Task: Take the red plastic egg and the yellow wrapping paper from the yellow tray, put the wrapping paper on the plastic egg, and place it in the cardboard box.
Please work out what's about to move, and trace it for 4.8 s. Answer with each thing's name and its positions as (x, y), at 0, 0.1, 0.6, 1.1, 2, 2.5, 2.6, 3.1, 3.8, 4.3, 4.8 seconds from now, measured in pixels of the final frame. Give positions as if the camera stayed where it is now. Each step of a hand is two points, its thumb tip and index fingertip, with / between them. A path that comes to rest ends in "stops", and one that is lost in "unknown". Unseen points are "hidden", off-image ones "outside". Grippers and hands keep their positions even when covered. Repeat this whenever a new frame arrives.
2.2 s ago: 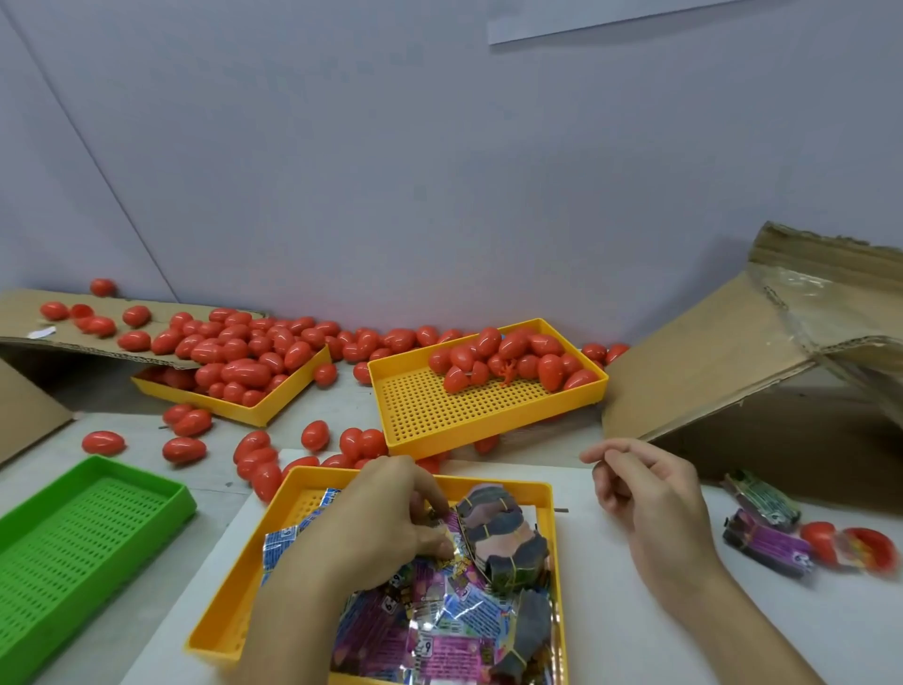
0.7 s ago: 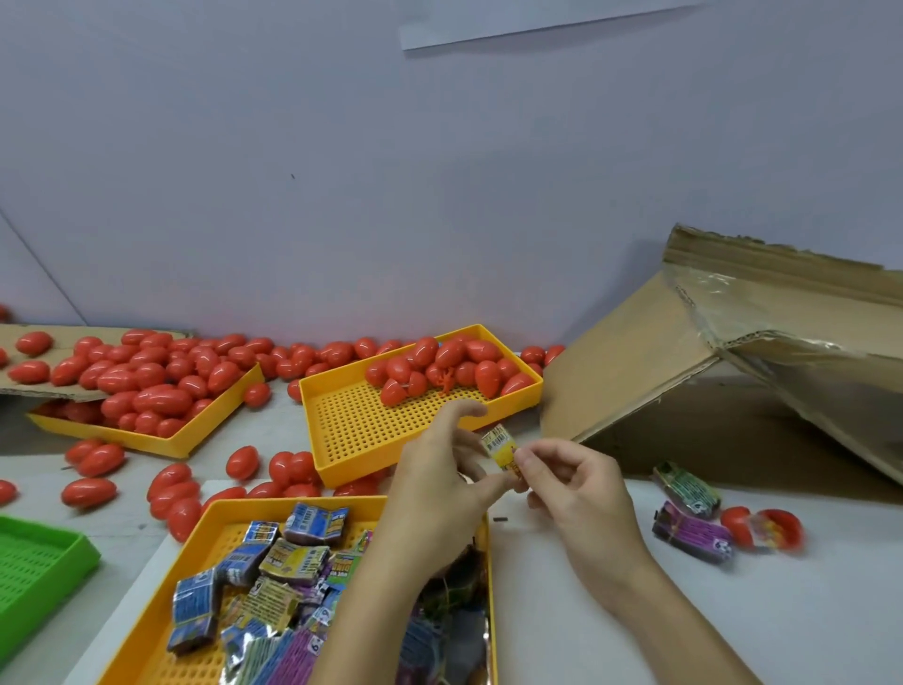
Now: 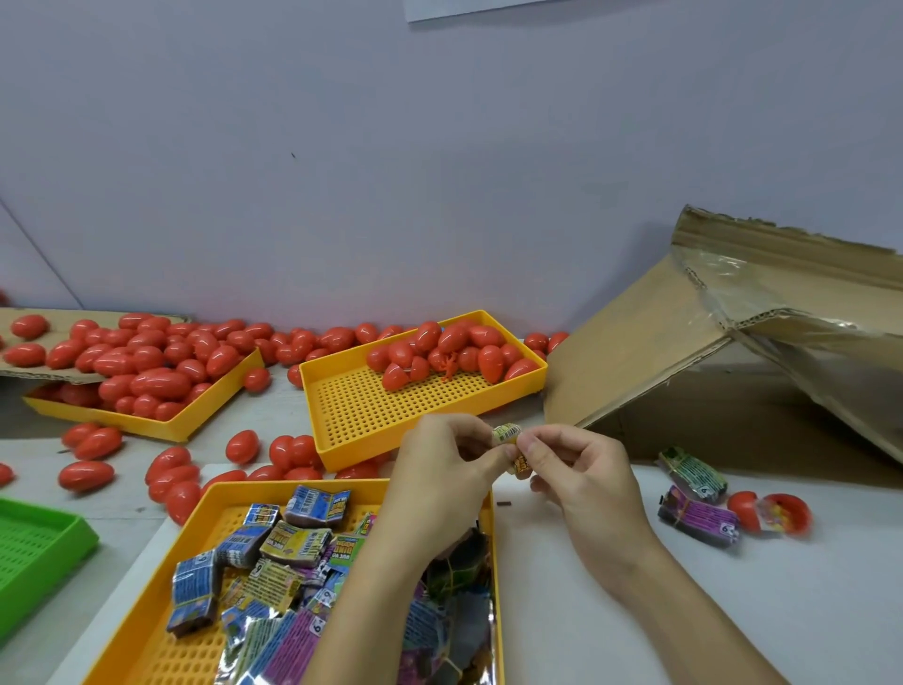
yellow wrapper sleeve: (512, 448) (514, 447) (509, 442) (504, 444) (526, 424) (523, 424) (524, 423) (535, 422) stops
red plastic egg: (491, 363) (491, 363) (491, 363) (491, 363) (491, 363) (493, 365) (493, 364) (476, 403) (476, 418) (471, 411) (445, 417)
left hand: (522, 437)/(516, 456) (522, 436)/(518, 452) (496, 435)/(510, 424) (490, 432)/(504, 427) (461, 369)/(467, 354) (467, 363)/(501, 338) (475, 365)/(496, 338) (459, 380)/(497, 403) (513, 419)/(475, 399) (485, 405)/(481, 392) (435, 398)/(484, 404)
right hand: (519, 437)/(507, 439) (521, 435)/(507, 437) (526, 439)/(504, 440) (510, 436)/(499, 439) (537, 424)/(527, 433) (535, 424)/(524, 436) (536, 423)/(523, 435) (548, 417)/(536, 425) (546, 421)/(533, 423) (544, 421)/(532, 427) (546, 419)/(534, 418)

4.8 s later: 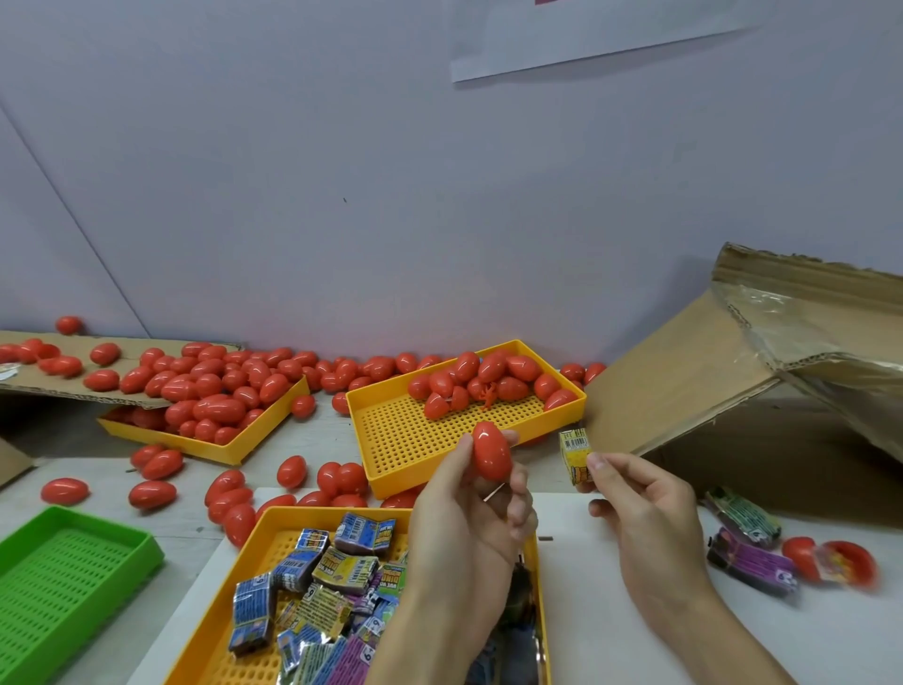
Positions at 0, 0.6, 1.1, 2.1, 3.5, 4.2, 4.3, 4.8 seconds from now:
yellow wrapper sleeve: (576, 456) (575, 454) (547, 461) (544, 460) (545, 469) (549, 466) (549, 466) (533, 463)
red plastic egg: (491, 452) (524, 478) (521, 480) (526, 480) (530, 490) (529, 483) (536, 488) (524, 474)
left hand: (482, 433)/(528, 439) (557, 489)/(540, 457) (562, 495)/(543, 463) (571, 492)/(536, 468) (577, 510)/(543, 485) (553, 469)/(546, 469) (540, 466)/(542, 469) (520, 461)/(529, 467)
right hand: (588, 454)/(576, 453) (587, 455)/(569, 459) (568, 468)/(544, 463) (558, 479)/(553, 451) (559, 477)/(532, 459) (553, 482)/(532, 464) (549, 486)/(531, 463) (520, 504)/(528, 458)

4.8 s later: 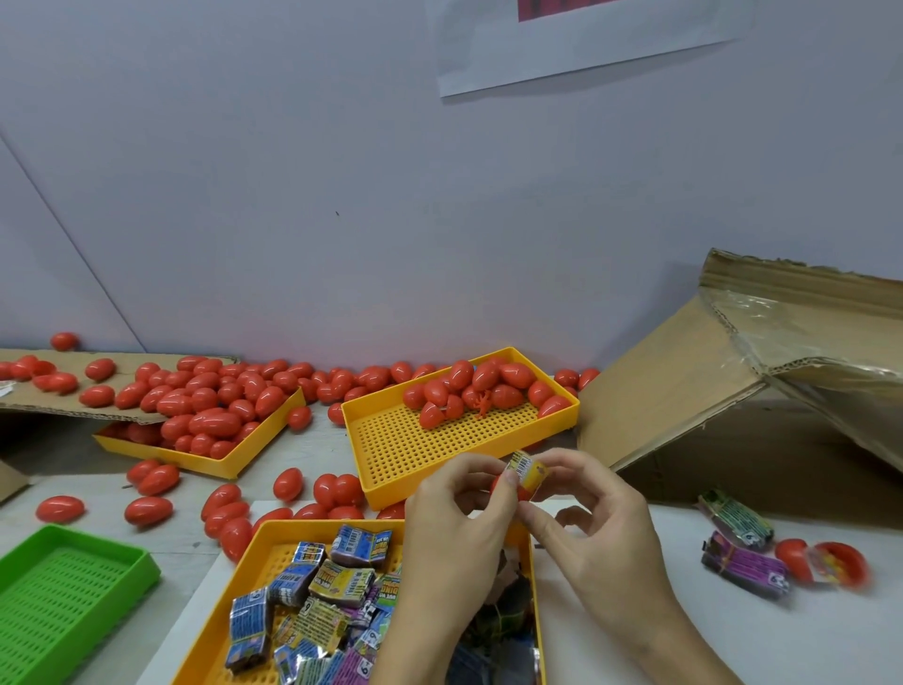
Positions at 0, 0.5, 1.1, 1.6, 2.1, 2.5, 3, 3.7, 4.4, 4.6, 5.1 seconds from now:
yellow wrapper sleeve: (526, 472) (530, 475) (529, 475) (518, 474) (518, 484) (517, 487) (518, 487) (506, 483) (513, 478) stops
left hand: (514, 470)/(522, 475) (544, 487)/(524, 478) (539, 481)/(533, 474) (525, 476)/(525, 477) (526, 484)/(534, 481) (530, 484)/(541, 503) (537, 489)/(531, 518) (530, 476)/(527, 511) (535, 472)/(541, 500) (533, 470)/(533, 516) (535, 471)/(536, 509)
right hand: (514, 513)/(522, 467) (509, 517)/(523, 461) (511, 524)/(523, 459) (505, 514)/(527, 454) (502, 531)/(517, 468) (500, 525)/(517, 463) (504, 531)/(516, 461) (505, 524)/(507, 467) (509, 514)/(522, 458) stops

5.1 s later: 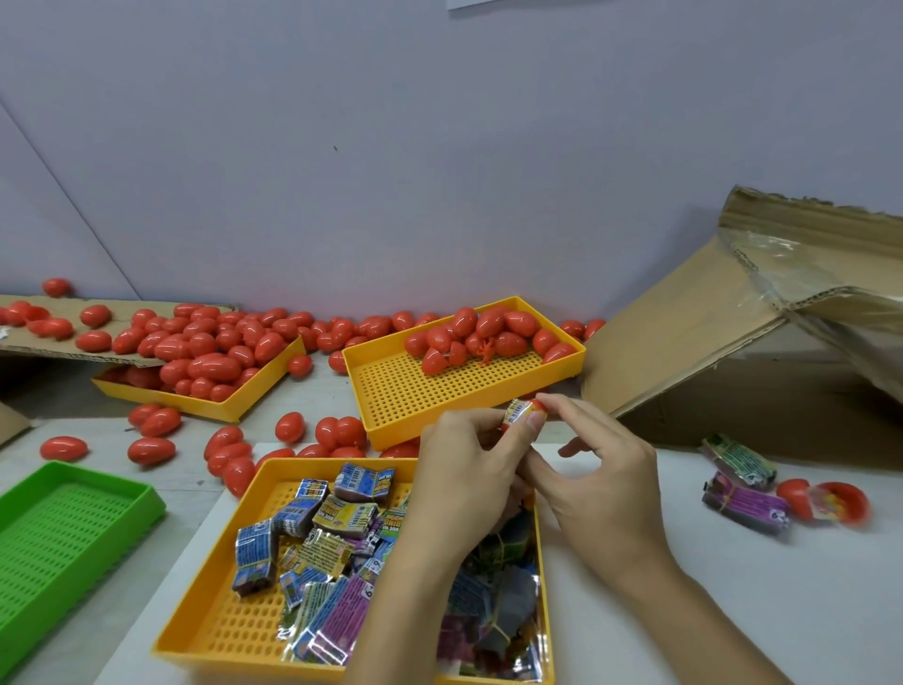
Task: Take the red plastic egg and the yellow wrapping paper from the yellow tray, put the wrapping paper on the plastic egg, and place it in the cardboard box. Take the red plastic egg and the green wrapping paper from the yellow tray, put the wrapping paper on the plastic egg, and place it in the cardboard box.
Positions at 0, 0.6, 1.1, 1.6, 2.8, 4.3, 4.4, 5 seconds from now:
yellow wrapper sleeve: (518, 414) (514, 426) (514, 428) (487, 369) (498, 373) hidden hidden hidden
red plastic egg: (526, 412) (521, 420) (518, 423) (488, 379) (492, 375) hidden hidden hidden
red plastic egg: (559, 354) (559, 354) (559, 354) (559, 354) (559, 354) (559, 354) (559, 354) (536, 358)
yellow rubber band: hidden hidden hidden (619, 459) hidden (613, 441) stops
left hand: (540, 408)/(540, 446) (543, 424)/(544, 439) (542, 418)/(552, 432) (465, 351)/(514, 365) (490, 359)/(491, 360) (472, 373)/(475, 380) (510, 347)/(511, 350) (580, 340)/(561, 332)
right hand: (516, 447)/(528, 395) (508, 456)/(518, 395) (511, 455)/(516, 389) (568, 422)/(562, 370) (568, 428)/(555, 374) (584, 424)/(560, 393) (585, 421)/(563, 394) (588, 416)/(562, 389)

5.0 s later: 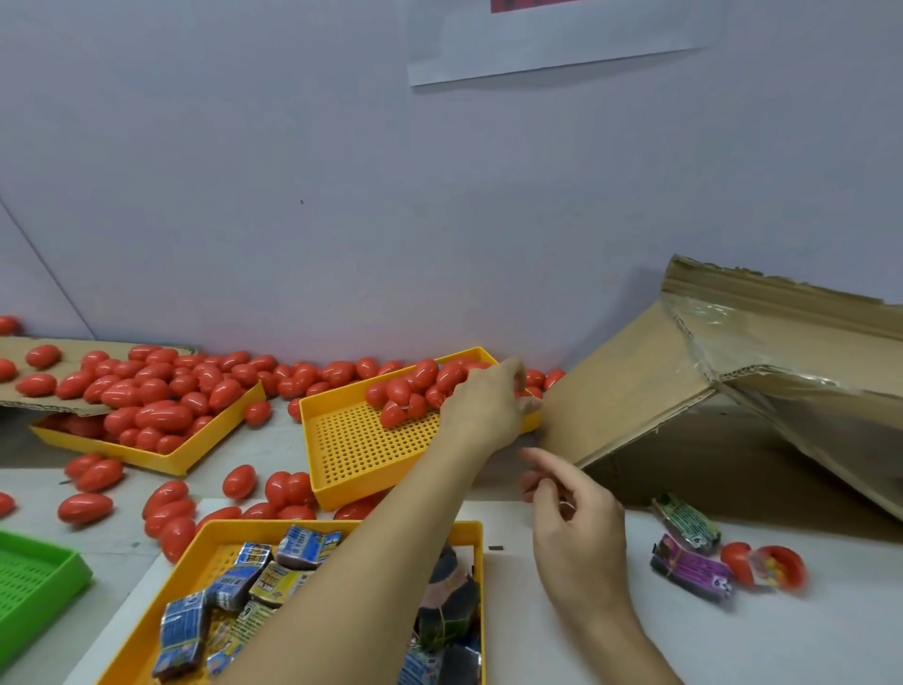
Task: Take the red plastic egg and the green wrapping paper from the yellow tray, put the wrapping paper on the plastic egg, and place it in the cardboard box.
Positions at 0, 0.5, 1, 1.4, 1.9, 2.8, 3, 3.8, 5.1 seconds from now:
red plastic egg: (488, 417) (461, 425) (437, 453) (432, 458) (388, 452) (266, 474) (269, 473) (351, 468) (424, 508)
green wrapper sleeve: hidden hidden hidden hidden hidden (345, 598) (371, 571) (462, 476) (496, 495)
yellow rubber band: (566, 506) (564, 508) (566, 509) (564, 509) (560, 508) (555, 526) (555, 526) hidden hidden
left hand: (536, 396)/(518, 386) (469, 418)/(466, 404) (416, 438)/(459, 444) (462, 467)/(438, 433) (368, 442)/(401, 423) (288, 462)/(291, 443) (295, 463)/(296, 439) (378, 463)/(376, 445) (475, 483)/(475, 498)
right hand: (540, 476)/(513, 450) (537, 474)/(513, 451) (538, 473)/(516, 450) (537, 476)/(517, 450) (535, 478)/(514, 451) (315, 574)/(334, 566) (308, 603)/(331, 583) (455, 484)/(450, 485) (497, 498)/(482, 482)

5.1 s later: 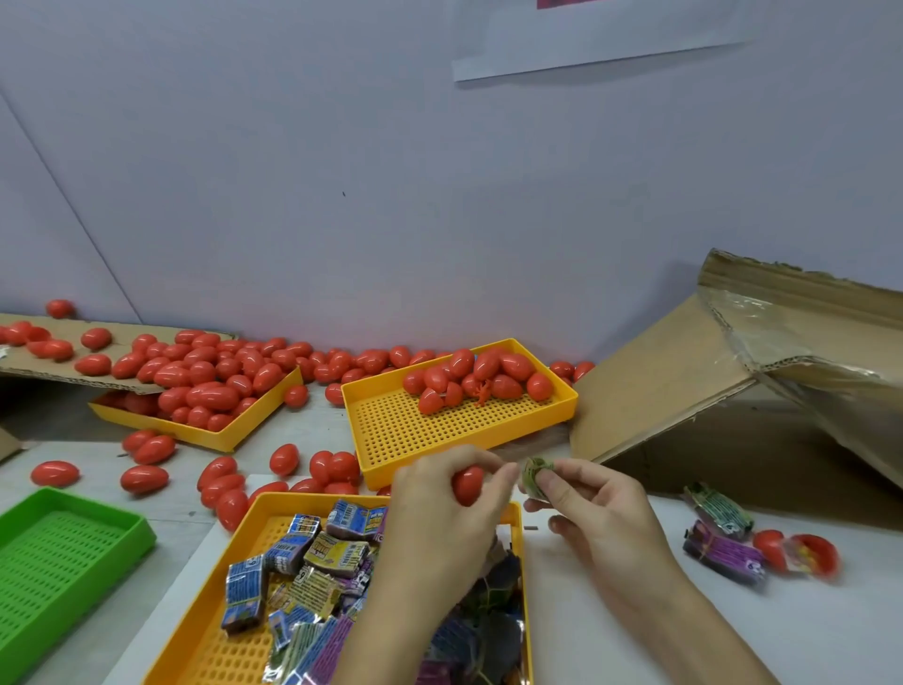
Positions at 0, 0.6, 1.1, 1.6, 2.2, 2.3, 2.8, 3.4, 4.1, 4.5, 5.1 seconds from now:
red plastic egg: (470, 484) (481, 487) (516, 475) (482, 467) (499, 471) (499, 470) (481, 458) (505, 457) stops
green wrapper sleeve: (536, 476) (518, 485) (548, 470) (538, 465) (530, 472) (529, 472) (548, 441) (533, 444) (532, 454) stops
left hand: (519, 463)/(518, 477) (501, 467)/(508, 464) (534, 459)/(531, 461) (520, 453)/(524, 462) (514, 456)/(512, 460) (512, 456)/(510, 459) (509, 449)/(490, 439) (527, 451)/(526, 431) (525, 471)/(506, 430) (523, 476)/(510, 441) (523, 476)/(515, 443)
right hand: (539, 477)/(521, 464) (515, 489)/(516, 488) (556, 452)/(534, 463) (550, 473)/(528, 469) (542, 458)/(521, 475) (531, 458)/(516, 480) (558, 444)/(537, 447) (546, 452)/(527, 446) (540, 463)/(533, 442) (535, 475)/(539, 431) (534, 478)/(529, 447)

